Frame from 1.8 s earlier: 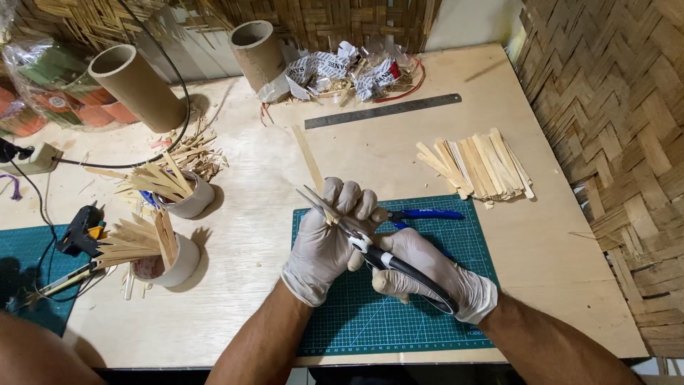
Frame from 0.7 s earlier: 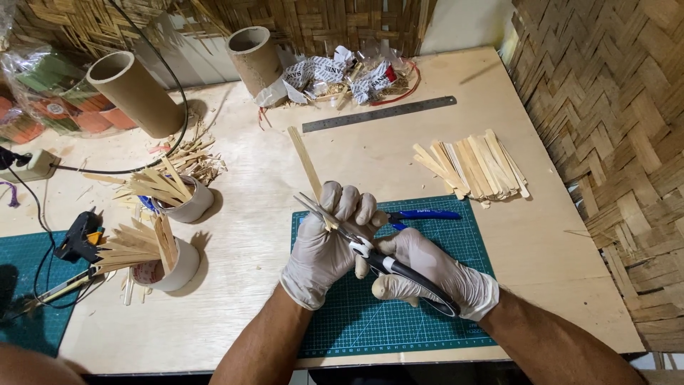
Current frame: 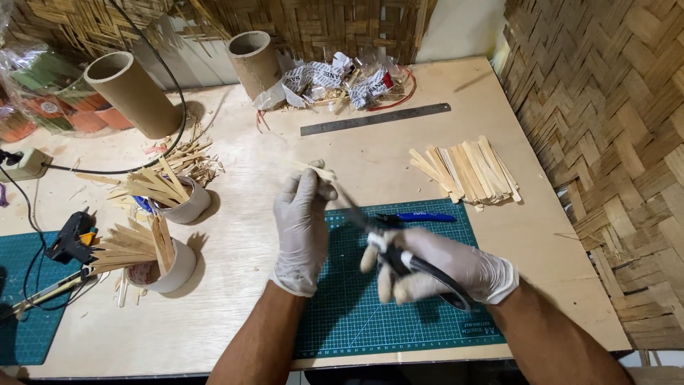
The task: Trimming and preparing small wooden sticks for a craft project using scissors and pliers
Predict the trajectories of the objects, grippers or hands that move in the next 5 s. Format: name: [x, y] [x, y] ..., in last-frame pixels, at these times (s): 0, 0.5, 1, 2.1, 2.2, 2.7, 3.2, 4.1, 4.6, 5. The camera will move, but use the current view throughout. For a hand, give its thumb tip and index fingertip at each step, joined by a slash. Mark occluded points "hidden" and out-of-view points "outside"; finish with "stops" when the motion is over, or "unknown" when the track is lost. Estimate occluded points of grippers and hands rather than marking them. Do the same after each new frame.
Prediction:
black and white scissors: [388, 249] [398, 202] [344, 258] stops
blue-handled cutting pliers: [411, 219] [411, 219] [411, 219] [411, 219] [411, 219] [411, 219] [411, 219] [373, 195] stops
pale wooden craft stick: [314, 170] [311, 196] [269, 180] [340, 186] [343, 190] [340, 192] [310, 172] [304, 177] stops
left hand: [314, 167]/[318, 173] [347, 184]/[341, 186] [294, 168]/[307, 177] [363, 193]/[365, 200] [365, 196]/[365, 204] [364, 199]/[368, 209] [326, 170]/[336, 186] [322, 167]/[336, 178] [331, 171]/[344, 178] [333, 176]/[345, 183]
right hand: [385, 279]/[359, 247] [373, 234]/[385, 193] [352, 286]/[355, 248] [368, 197]/[367, 203] [369, 201]/[368, 205] [365, 213]/[365, 213] [388, 232]/[394, 204] [373, 207]/[376, 179] [371, 202]/[376, 174] [380, 203]/[378, 175]

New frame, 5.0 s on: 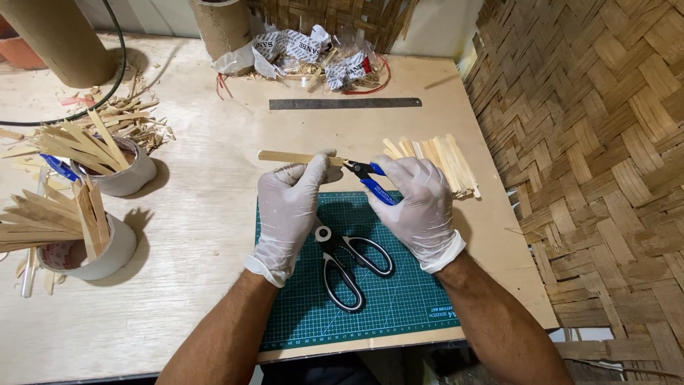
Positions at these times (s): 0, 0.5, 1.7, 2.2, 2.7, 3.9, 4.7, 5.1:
blue-handled cutting pliers: [370, 179] [371, 180] [401, 175] [393, 185] [380, 189] [367, 184] [366, 183] [359, 186]
pale wooden craft stick: [302, 158] [300, 159] [335, 169] [348, 177] [336, 166] [300, 150] stops
left hand: [333, 155]/[344, 164] [328, 152]/[334, 160] [343, 171]/[351, 178] [357, 179]/[362, 192] [359, 178]/[359, 188] [322, 151]/[323, 165] [319, 154]/[321, 165] [315, 156]/[317, 165]
right hand: [368, 189]/[372, 160] [370, 179]/[377, 164] [366, 193]/[369, 178] [360, 205]/[364, 191] [362, 194]/[364, 179] [365, 193]/[367, 164] [371, 181]/[369, 169] [362, 182]/[362, 173]

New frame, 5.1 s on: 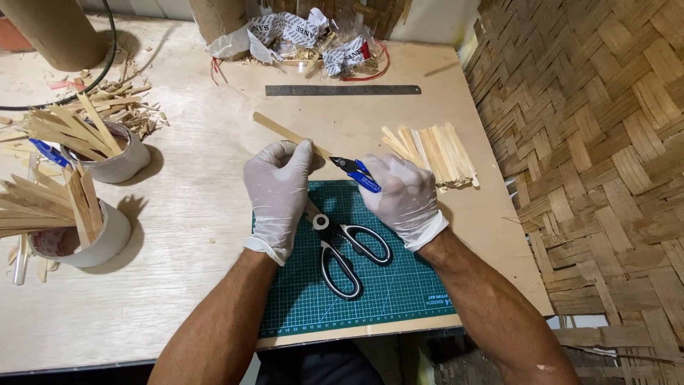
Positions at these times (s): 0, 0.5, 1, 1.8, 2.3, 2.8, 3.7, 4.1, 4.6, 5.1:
blue-handled cutting pliers: [358, 172] [387, 158] [392, 161] [395, 166] [382, 187] [392, 182] [442, 145] [422, 155] [404, 156] [380, 173]
pale wooden craft stick: [293, 136] [290, 129] [326, 150] [348, 173] [202, 168] [40, 91] hidden hidden hidden hidden
tan wooden craft stick: hidden hidden hidden hidden hidden hidden hidden hidden [372, 145] [346, 171]
left hand: [314, 142]/[316, 152] [315, 138]/[316, 150] [348, 157]/[346, 157] [335, 172]/[332, 176] [193, 179]/[204, 177] [58, 108]/[44, 98] [280, 118]/[284, 102] [322, 165]/[325, 150] [348, 166]/[343, 139] [335, 153]/[331, 143]
right hand: [361, 170]/[361, 159] [372, 167]/[382, 148] [356, 176]/[366, 156] [369, 175]/[373, 160] [348, 191]/[355, 169] [356, 183]/[366, 163] [428, 154]/[431, 144] [420, 169]/[418, 153] [380, 178]/[384, 162] [359, 194]/[362, 174]

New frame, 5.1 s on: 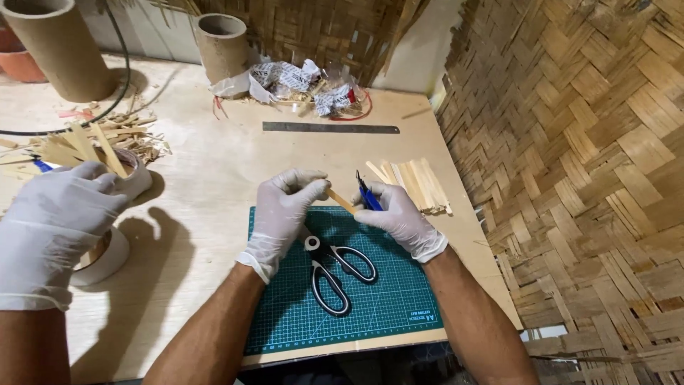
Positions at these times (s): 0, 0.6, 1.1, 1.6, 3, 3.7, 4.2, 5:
black and white scissors: [320, 253] [320, 253] [320, 253] [320, 250] [334, 212] stops
blue-handled cutting pliers: [369, 197] [385, 180] [363, 213] [371, 212] stops
tan wooden craft stick: [337, 198] [353, 212] [272, 145] [245, 134] [268, 151] stops
left hand: [327, 182]/[323, 173] [337, 221]/[342, 216] [288, 163]/[285, 164] [265, 149]/[264, 159] [291, 160]/[285, 172] [294, 159]/[291, 170] stops
right hand: [348, 218]/[351, 201] [363, 199]/[365, 184] [340, 233]/[348, 228] [331, 281]/[332, 242] [319, 235]/[319, 209] [319, 235]/[320, 204] [317, 233]/[315, 205] [317, 234]/[315, 208]

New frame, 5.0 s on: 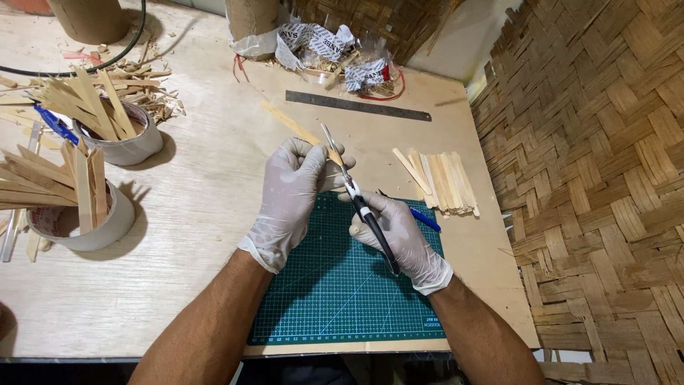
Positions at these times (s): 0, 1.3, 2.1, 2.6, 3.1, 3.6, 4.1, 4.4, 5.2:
black and white scissors: [359, 202] [360, 201] [358, 200] [357, 211] [357, 218] [355, 220] [358, 233] [359, 230] [350, 233]
tan wooden craft stick: [302, 133] [301, 134] [300, 135] [274, 121] [279, 114] [290, 105] [272, 108] [301, 124] [317, 133]
left hand: [329, 144]/[324, 152] [328, 146]/[325, 154] [330, 146]/[326, 152] [306, 129]/[295, 140] [300, 131]/[285, 136] [292, 122]/[307, 120] [302, 138]/[293, 144] [320, 148]/[312, 168] [341, 165]/[318, 175]
right hand: [343, 227]/[342, 197] [344, 226]/[345, 202] [342, 225]/[344, 206] [349, 237]/[333, 209] [355, 246]/[338, 226] [352, 253]/[334, 234] [360, 262]/[344, 259] [358, 275]/[346, 257] [346, 277]/[341, 256]

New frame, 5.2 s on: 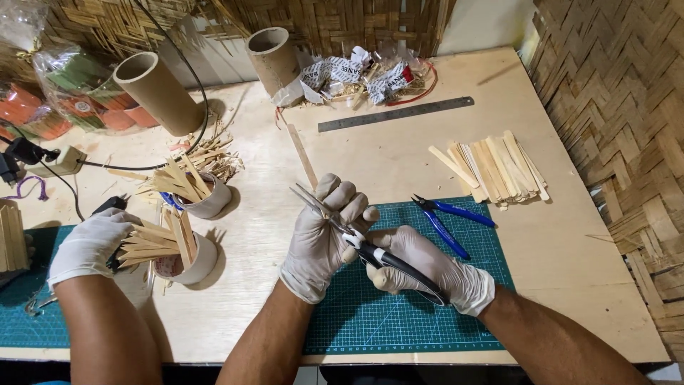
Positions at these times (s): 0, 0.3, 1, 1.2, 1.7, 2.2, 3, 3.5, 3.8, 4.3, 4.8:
black and white scissors: [367, 249] [367, 249] [365, 251] [365, 252] [369, 252] [377, 240] [438, 186] [434, 193] [424, 202] [422, 206] [416, 196]
tan wooden craft stick: [308, 169] [309, 171] [303, 168] [303, 169] [299, 173] [306, 175] [349, 185] [361, 191] [363, 197] [365, 189] [373, 191]
left hand: [335, 191]/[319, 204] [336, 191]/[319, 203] [334, 190]/[317, 200] [331, 187]/[318, 205] [308, 175]/[323, 180] [306, 172]/[307, 169] [353, 185]/[344, 190] [367, 190]/[361, 190] [371, 194]/[368, 198] [401, 204]/[385, 198] [394, 197]/[395, 202]
right hand: [365, 293]/[361, 272] [363, 287]/[358, 268] [360, 293]/[355, 262] [361, 291]/[359, 261] [366, 294]/[352, 260] [368, 276]/[361, 239] [400, 199]/[419, 167] [402, 196]/[428, 168] [403, 201]/[418, 177] [409, 206]/[415, 181] [399, 205]/[411, 174]

